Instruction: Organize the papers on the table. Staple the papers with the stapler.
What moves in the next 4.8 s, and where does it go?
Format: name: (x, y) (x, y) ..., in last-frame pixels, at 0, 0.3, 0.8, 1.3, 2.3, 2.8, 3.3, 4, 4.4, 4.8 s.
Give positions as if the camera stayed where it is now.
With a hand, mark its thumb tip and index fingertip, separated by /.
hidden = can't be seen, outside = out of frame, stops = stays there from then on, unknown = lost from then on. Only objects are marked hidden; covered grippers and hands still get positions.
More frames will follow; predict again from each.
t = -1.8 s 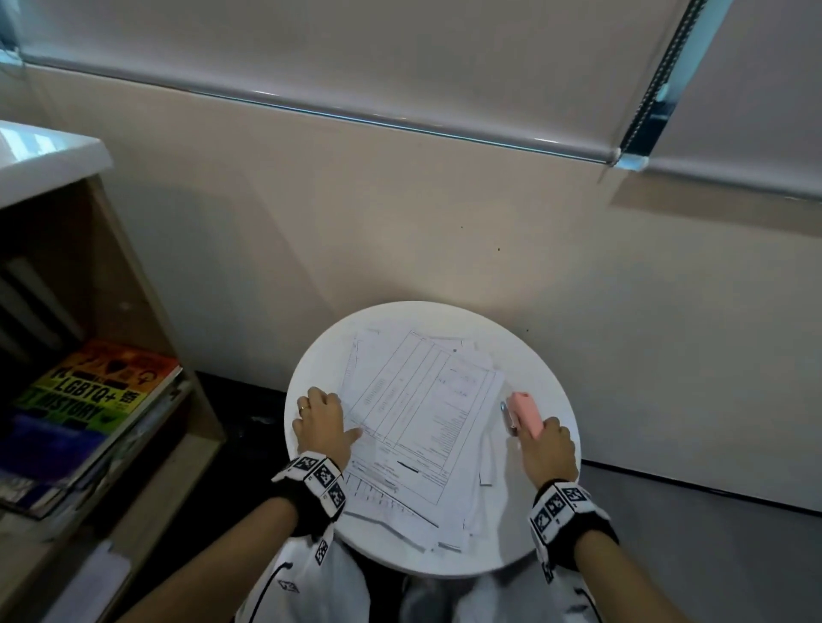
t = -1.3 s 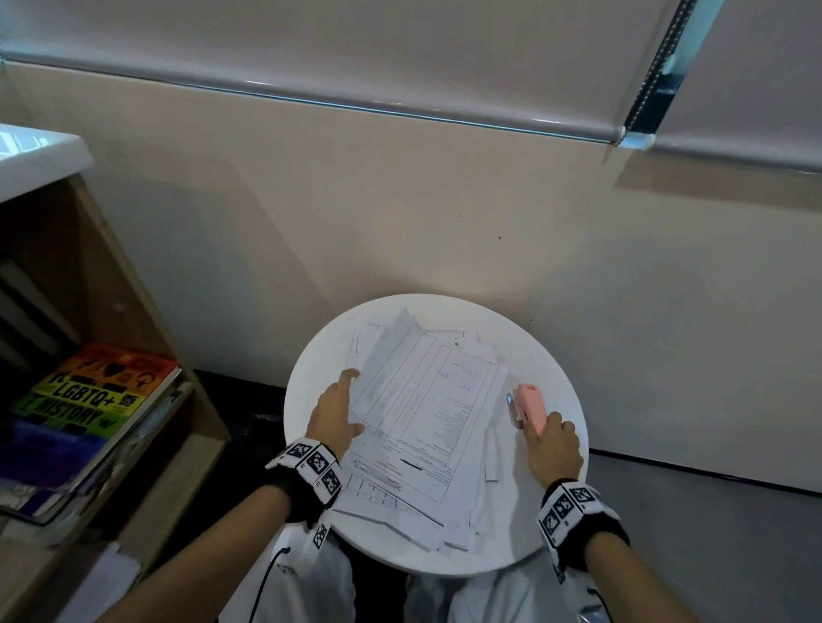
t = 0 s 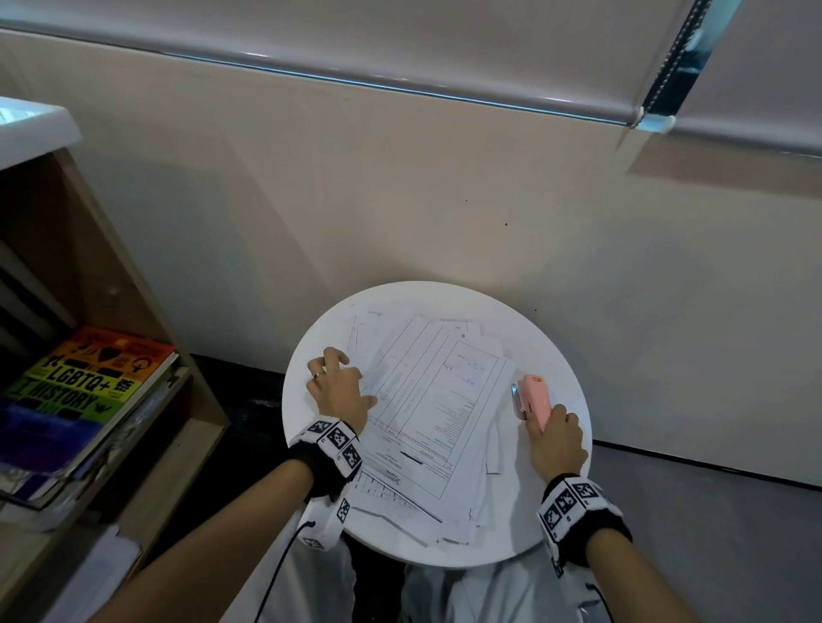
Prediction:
pink stapler: (536, 402) (565, 404) (532, 394) (412, 410) (407, 375) (486, 408) (476, 395) (476, 388) (472, 383) (488, 380)
set of ruled form sheets: (433, 409) (444, 397) (450, 498) (447, 506) (440, 495) (453, 489) stops
left hand: (378, 394)/(360, 378) (390, 407)/(383, 400) (405, 501)/(393, 462) (396, 461)/(380, 397) (398, 468)/(382, 408) (461, 455)/(444, 400) (462, 474)/(454, 408) stops
right hand: (531, 415)/(549, 423) (560, 410)/(563, 420) (511, 389)/(523, 388) (408, 417)/(414, 388) (404, 389)/(417, 366) (480, 418)/(489, 396) (478, 413)/(483, 381) (478, 400)/(490, 379) (471, 400)/(476, 369) (480, 391)/(494, 364)

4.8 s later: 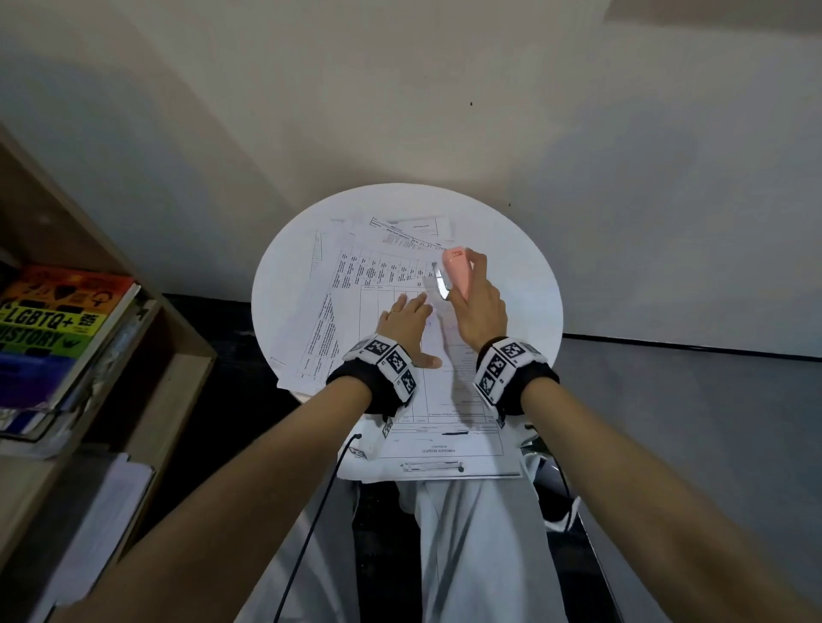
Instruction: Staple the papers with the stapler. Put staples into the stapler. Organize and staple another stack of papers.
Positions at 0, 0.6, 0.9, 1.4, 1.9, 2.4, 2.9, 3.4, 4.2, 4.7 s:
pink stapler: (457, 272) (556, 319) (719, 449) (808, 619) outside (711, 463) (484, 314) (479, 322) (502, 297) (583, 222)
set of ruled form sheets: (428, 380) (420, 369) (420, 369) (420, 369) (420, 369) (420, 369) (418, 376) (421, 371) (421, 371) (429, 227)
left hand: (438, 361)/(428, 303) (523, 320)/(516, 307) (611, 376)/(621, 385) (602, 486)/(598, 487) (566, 475)/(565, 480) (673, 399)/(667, 421) (417, 371)/(343, 336) (381, 347)/(353, 333) (381, 327)/(373, 318) (339, 191)/(301, 166)
right hand: (450, 284)/(463, 255) (550, 341)/(569, 294) (703, 463)/(736, 424) (787, 617)/outside outside/(801, 616) (667, 455)/(688, 457) (460, 339)/(474, 329) (459, 341)/(473, 323) (476, 322)/(488, 318) (498, 238)/(535, 223)

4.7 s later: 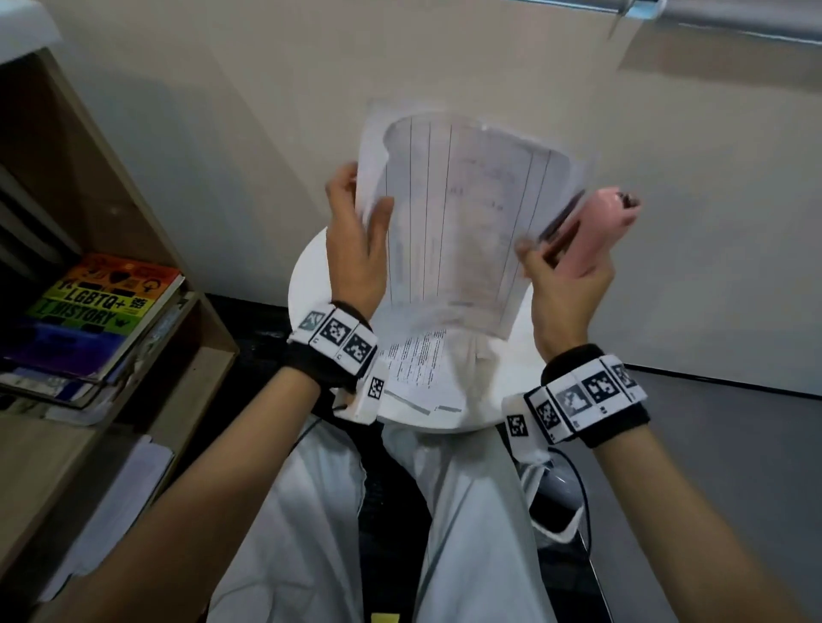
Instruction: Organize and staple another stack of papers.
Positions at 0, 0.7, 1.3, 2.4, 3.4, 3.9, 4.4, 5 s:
pink stapler: (593, 233) (558, 214) (535, 96) (538, 165) (609, 307) (529, 290) (491, 325) (487, 327)
set of ruled form sheets: (462, 229) (451, 240) (448, 290) (415, 293) (557, 325) (485, 303) (481, 292) (481, 292)
set of sheets with dense table text: (421, 366) (421, 366) hidden hidden (397, 318) (357, 312) (358, 317) (358, 320)
loose pile of printed papers: (430, 392) (430, 392) hidden hidden (404, 315) (345, 295) (338, 289) (310, 264)
left hand: (389, 195)/(360, 173) (429, 222)/(420, 195) (396, 211)/(405, 206) (355, 213)/(382, 215) (370, 320)/(321, 297) (330, 316)/(289, 295) (332, 290)/(302, 257) (337, 299)/(319, 236)
right hand: (519, 243)/(552, 232) (489, 247)/(510, 234) (479, 79)/(490, 87) (521, 135)/(525, 140) (589, 297)/(595, 304) (507, 283)/(518, 291) (470, 326)/(485, 337) (460, 328)/(492, 303)

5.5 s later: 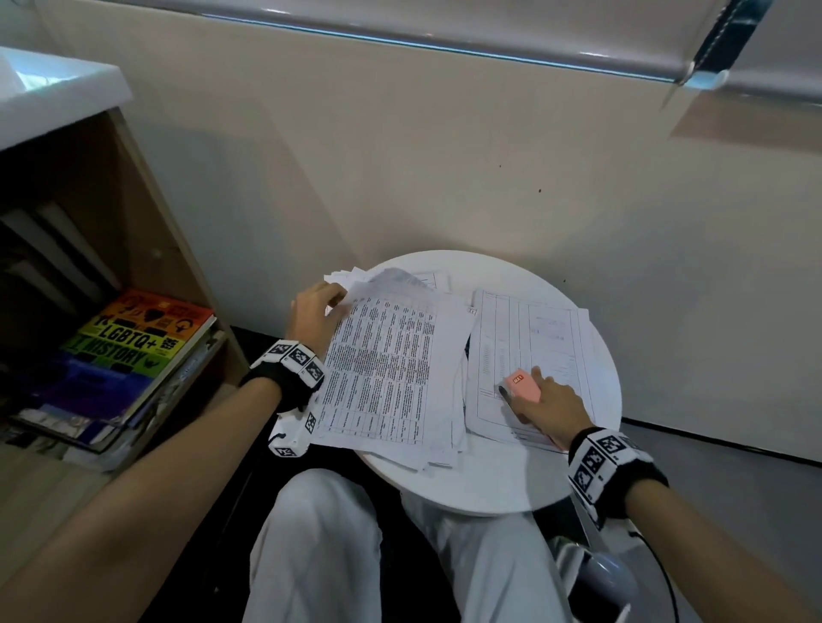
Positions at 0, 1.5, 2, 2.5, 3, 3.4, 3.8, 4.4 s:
pink stapler: (527, 392) (445, 376) (427, 366) (417, 352) (418, 345) (483, 360) (497, 367) (488, 353)
set of sheets with dense table text: (385, 364) (458, 468) (456, 458) (458, 450) (458, 452) (456, 452) (466, 458) (465, 462)
left hand: (347, 306)/(343, 306) (422, 409)/(403, 365) (419, 412)/(407, 371) (417, 412)/(407, 374) (418, 412)/(408, 372) (436, 387)/(404, 357) (479, 405)/(466, 362) (476, 406)/(467, 370)
right hand: (504, 391)/(535, 365) (437, 375)/(446, 370) (431, 379)/(435, 343) (424, 372)/(423, 335) (413, 352)/(423, 328) (474, 360)/(489, 345) (489, 368)/(502, 355) (480, 357)/(496, 342)

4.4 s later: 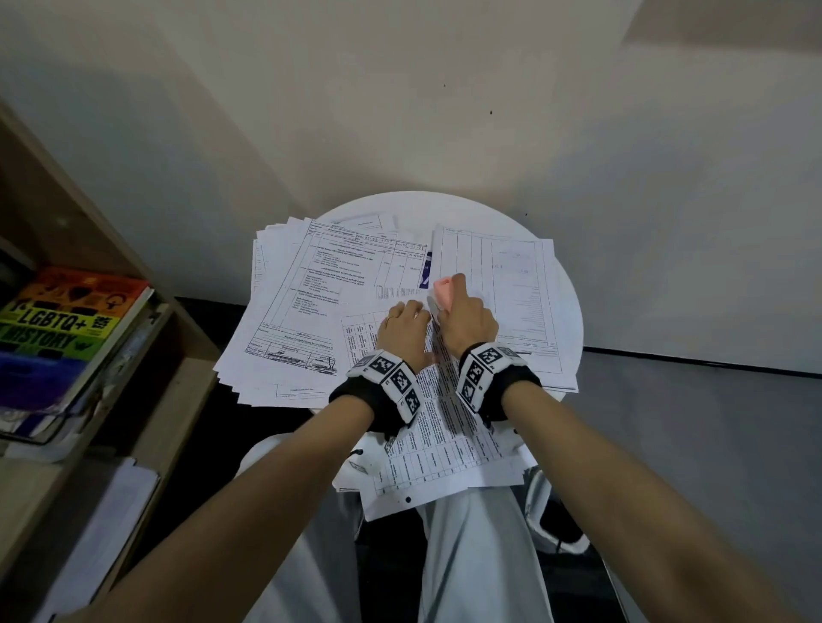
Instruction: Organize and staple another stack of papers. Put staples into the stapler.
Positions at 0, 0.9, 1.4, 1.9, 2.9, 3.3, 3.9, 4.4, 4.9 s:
pink stapler: (444, 297) (529, 330) (821, 593) outside (494, 351) (485, 347) (491, 352) stops
set of sheets with dense table text: (428, 409) (409, 383) (409, 383) (409, 383) (418, 391) (420, 385) (430, 396) (427, 388) (425, 387)
left hand: (436, 352)/(425, 316) (508, 338)/(501, 335) (637, 477)/(626, 479) (587, 503)/(591, 507) (392, 373)/(325, 357) (382, 368)/(346, 348) (388, 359)/(389, 357) (371, 334)/(352, 327) (366, 333)/(354, 328)
right hand: (436, 301)/(453, 284) (521, 342)/(539, 304) (803, 589)/outside outside (466, 377)/(485, 362) (451, 380)/(485, 359) (458, 384)/(483, 365) stops

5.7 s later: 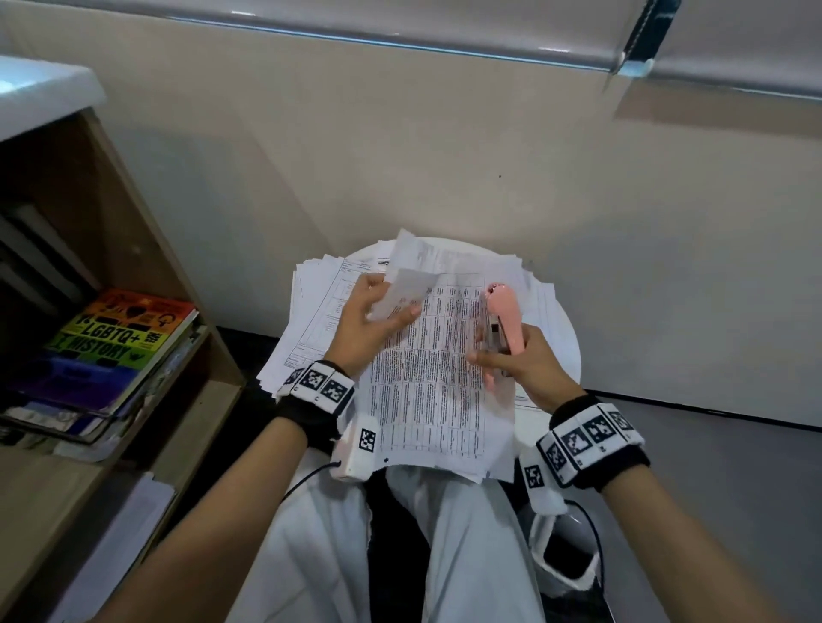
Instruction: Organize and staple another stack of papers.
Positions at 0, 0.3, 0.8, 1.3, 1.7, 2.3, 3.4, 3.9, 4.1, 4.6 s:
pink stapler: (503, 325) (530, 309) (537, 294) (529, 292) (528, 283) (506, 140) (496, 191) (550, 348) (568, 333) (546, 333)
set of sheets with dense table text: (437, 366) (440, 341) (449, 303) (445, 294) (448, 290) (462, 360) (425, 341) (457, 338) (493, 339) (500, 345)
left hand: (418, 302)/(412, 291) (407, 285)/(408, 277) (415, 276)/(396, 242) (391, 247)/(390, 244) (395, 244)/(395, 247) (397, 253)/(401, 266) (409, 326)/(394, 292) (428, 317)/(407, 287) (379, 334)/(368, 305) (343, 356)/(293, 336)
right hand: (469, 359)/(476, 343) (490, 340)/(498, 319) (488, 314)/(497, 302) (480, 321)/(490, 304) (479, 311)/(493, 293) (483, 105)/(485, 117) (479, 148)/(495, 163) (536, 314)/(517, 330) (549, 311)/(546, 320) (528, 321)/(546, 328)

